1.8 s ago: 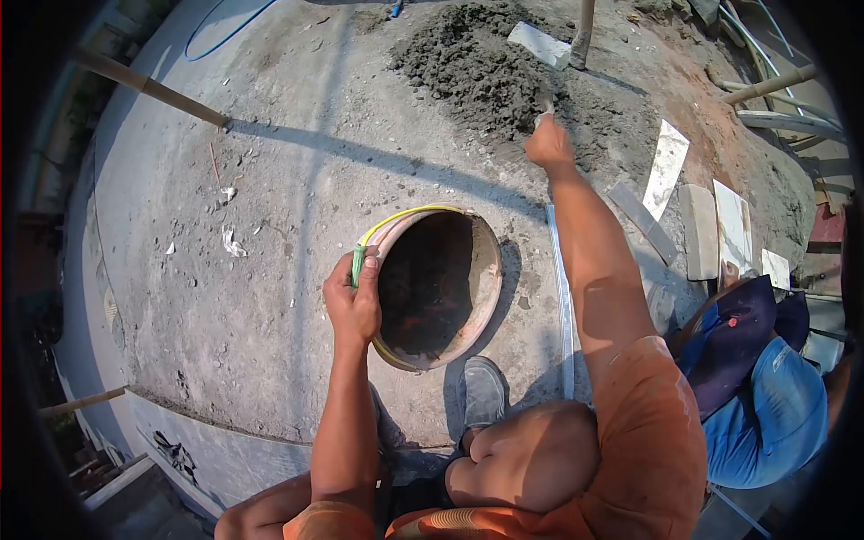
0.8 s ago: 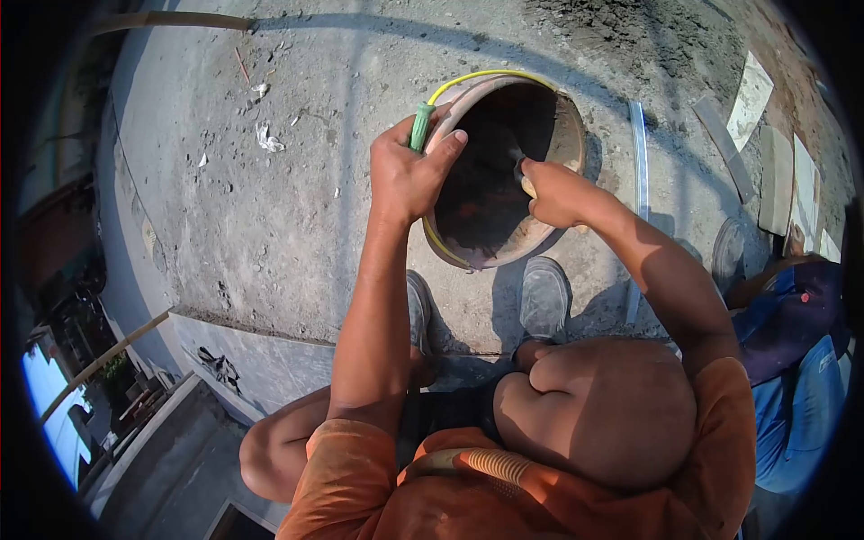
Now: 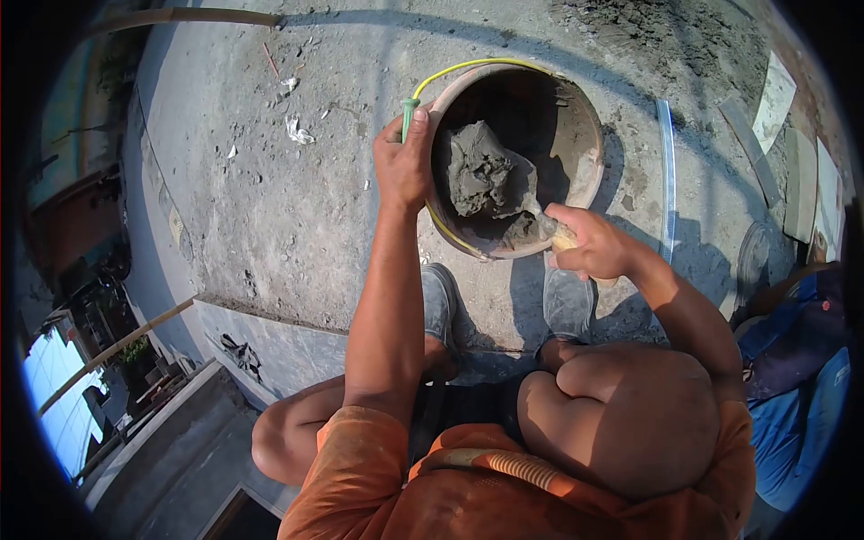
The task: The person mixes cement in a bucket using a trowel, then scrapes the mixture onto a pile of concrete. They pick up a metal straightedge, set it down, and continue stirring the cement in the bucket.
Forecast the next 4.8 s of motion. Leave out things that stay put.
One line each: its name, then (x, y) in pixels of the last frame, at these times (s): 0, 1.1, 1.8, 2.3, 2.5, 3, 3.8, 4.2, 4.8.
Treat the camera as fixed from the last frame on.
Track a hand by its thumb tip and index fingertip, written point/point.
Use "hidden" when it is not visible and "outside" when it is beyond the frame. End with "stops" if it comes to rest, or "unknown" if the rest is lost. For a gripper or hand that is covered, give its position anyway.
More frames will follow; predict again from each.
orange bucket with yellow handle: (513, 159) (528, 163) (560, 171) (540, 167) (557, 180) (546, 194) (523, 179) (525, 194) (498, 169)
trowel with wooden handle: (521, 197) (615, 126) (588, 180) (619, 175) (609, 188) (584, 172) (561, 154) (546, 223) (491, 216)
left hand: (428, 112)/(437, 108) (479, 114)/(467, 110) (538, 141)/(525, 104) (581, 157)/(572, 120) (564, 154)/(554, 120) (533, 190)/(526, 151) (462, 175)/(460, 135) (467, 191)/(468, 146) (422, 169)/(411, 139)
right hand: (555, 260)/(543, 221) (665, 190)/(655, 145) (615, 227)/(605, 213) (646, 205)/(640, 191) (646, 220)/(633, 198) (598, 213)/(597, 191) (590, 208)/(582, 201) (558, 257)/(555, 248) (493, 256)/(488, 246)

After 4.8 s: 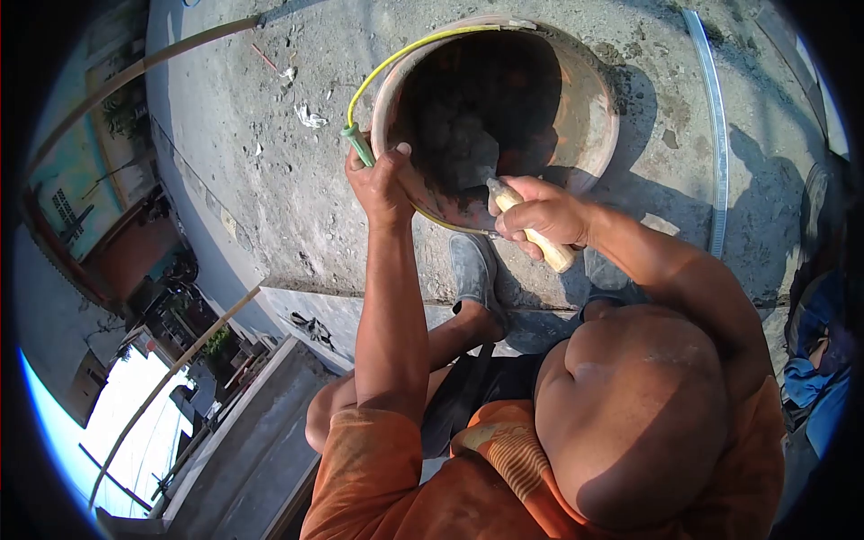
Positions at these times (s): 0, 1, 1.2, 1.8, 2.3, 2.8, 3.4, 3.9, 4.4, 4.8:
orange bucket with yellow handle: (494, 127) (492, 101) (492, 97) (517, 98) (513, 94) (541, 127) (521, 122) (511, 115) (496, 106) (495, 104)
trowel with wooden handle: (494, 184) hidden hidden (635, 9) (640, 80) (576, 87) (552, 69) (517, 47) (473, 44) (455, 126)
left hand: (402, 150)/(388, 118) (385, 128)/(392, 119) (391, 119)/(392, 113) (461, 97)/(433, 75) (442, 114)/(420, 86) (464, 108)/(466, 72) (436, 97)/(433, 72) (424, 95)/(417, 71) (407, 99)/(401, 79) (398, 108)/(390, 92)

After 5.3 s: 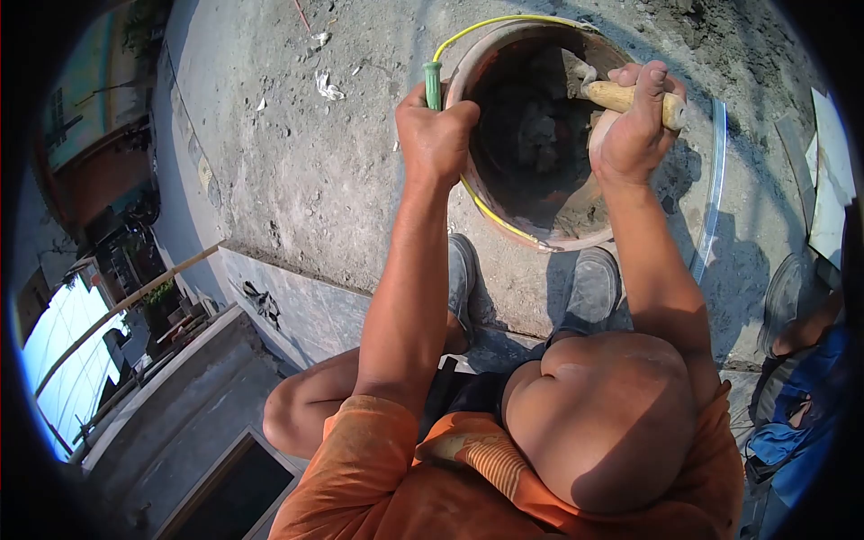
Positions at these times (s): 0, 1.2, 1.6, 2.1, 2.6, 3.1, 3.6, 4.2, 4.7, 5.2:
orange bucket with yellow handle: (543, 135) (567, 147) (580, 151) (578, 174) (591, 184) (578, 176) (580, 181) (581, 176) (591, 178) (595, 177)
trowel with wooden handle: (578, 84) (597, 112) (597, 140) (555, 190) (638, 137) (593, 177) (580, 187) (583, 189) (610, 153) (642, 136)
left hand: (468, 108)/(463, 96) (492, 122)/(486, 102) (512, 129)/(504, 104) (497, 152)/(500, 119) (535, 149)/(535, 122) (508, 141)/(508, 118) (511, 143)/(517, 114) (516, 140)/(519, 111) (539, 144)/(537, 116) (543, 142)/(544, 114)
right hand: (651, 65)/(638, 75) (648, 123)/(638, 115) (617, 183)/(630, 158) (578, 224)/(568, 196) (655, 184)/(651, 153) (633, 222)/(624, 198) (612, 215)/(608, 204) (610, 212)/(605, 204) (628, 198)/(623, 178) (661, 199)/(652, 169)

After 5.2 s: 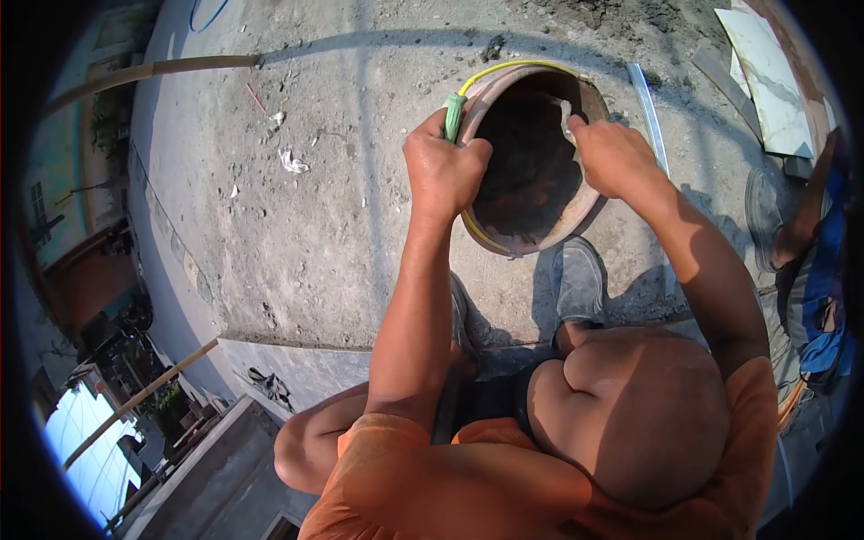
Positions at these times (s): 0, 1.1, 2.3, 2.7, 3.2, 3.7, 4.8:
orange bucket with yellow handle: (529, 157) (528, 166) (530, 176) (506, 158) (486, 148) (490, 147) (525, 154)
trowel with wooden handle: (563, 113) (564, 163) (534, 226) (514, 202) outside outside (563, 148)
left hand: (475, 142)/(471, 121) (481, 158)/(474, 137) (467, 198)/(468, 150) (422, 154)/(414, 144) (378, 137)/(396, 154) (390, 137)/(405, 149) (480, 142)/(466, 114)
right hand: (598, 160)/(583, 138) (598, 202)/(587, 187) (536, 262)/(535, 245) (539, 260)/(524, 230) (628, 42)/(632, 9) outside (604, 188)/(593, 170)

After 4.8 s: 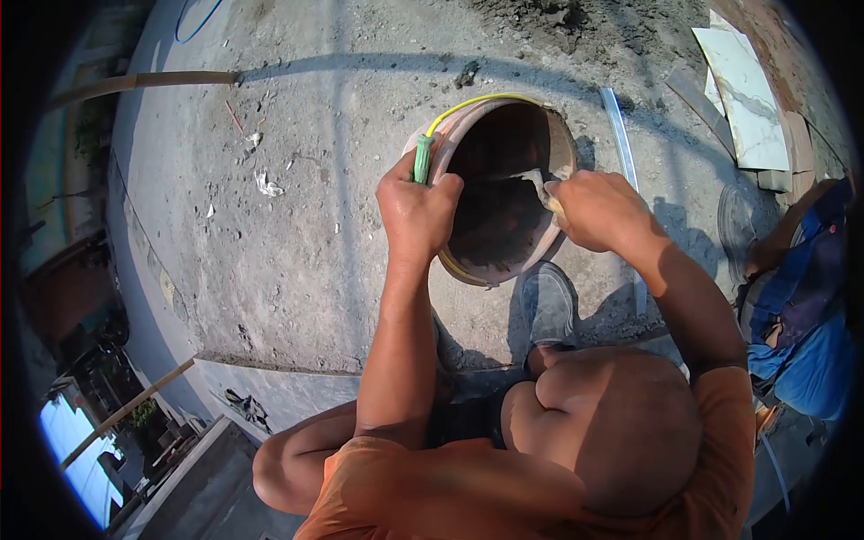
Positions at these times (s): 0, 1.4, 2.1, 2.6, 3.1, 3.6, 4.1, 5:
orange bucket with yellow handle: (494, 189) (461, 180) (487, 176) (511, 171) (517, 169) (512, 176) (511, 174) (511, 182)
trowel with wooden handle: (532, 180) (465, 191) (497, 180) (508, 139) (520, 128) (513, 172) (519, 190) (513, 199)
left hand: (450, 179)/(437, 149) (386, 205)/(380, 197) (423, 172)/(419, 164) (451, 156)/(442, 143) (450, 153)/(440, 146) (445, 160)/(435, 149) (443, 158)/(433, 146) (446, 166)/(437, 150)
right hand: (572, 219)/(562, 201) (429, 227)/(458, 221) (501, 185)/(516, 191) (527, 125)/(531, 134) (549, 116)/(547, 121) (537, 163)/(542, 169) (536, 184)/(542, 191) (537, 193)/(542, 198)

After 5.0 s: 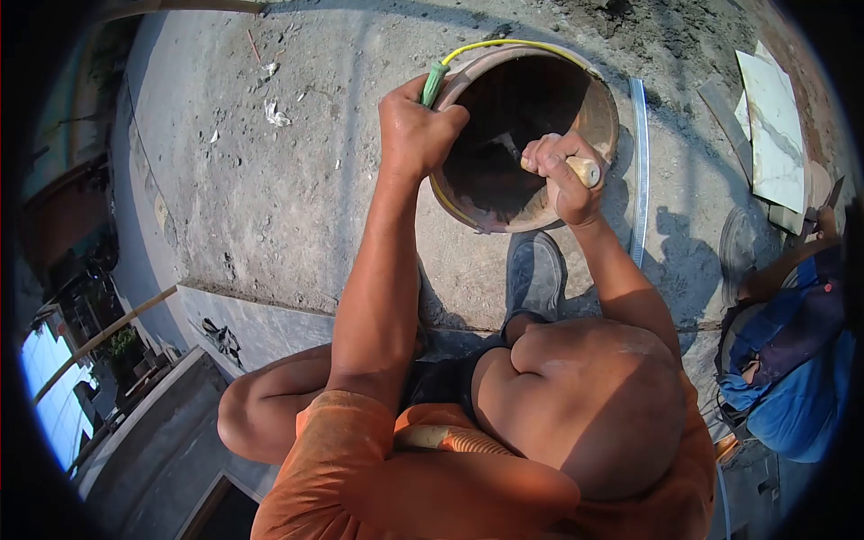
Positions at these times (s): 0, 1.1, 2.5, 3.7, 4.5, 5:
orange bucket with yellow handle: (522, 138) (535, 153) (477, 103) (542, 106) (551, 127) (549, 129)
trowel with wooden handle: (521, 154) (580, 136) (639, 86) (596, 94) (588, 193) (601, 184)
left hand: (458, 109)/(453, 93) (494, 158)/(501, 112) (398, 125)/(391, 112) (524, 118)/(514, 75) (510, 140)/(521, 109) (515, 142)/(524, 110)
right hand: (547, 152)/(551, 160) (600, 179)/(593, 161) (625, 156)/(648, 110) (606, 138)/(607, 109) (592, 225)/(595, 209) (606, 211)/(613, 189)

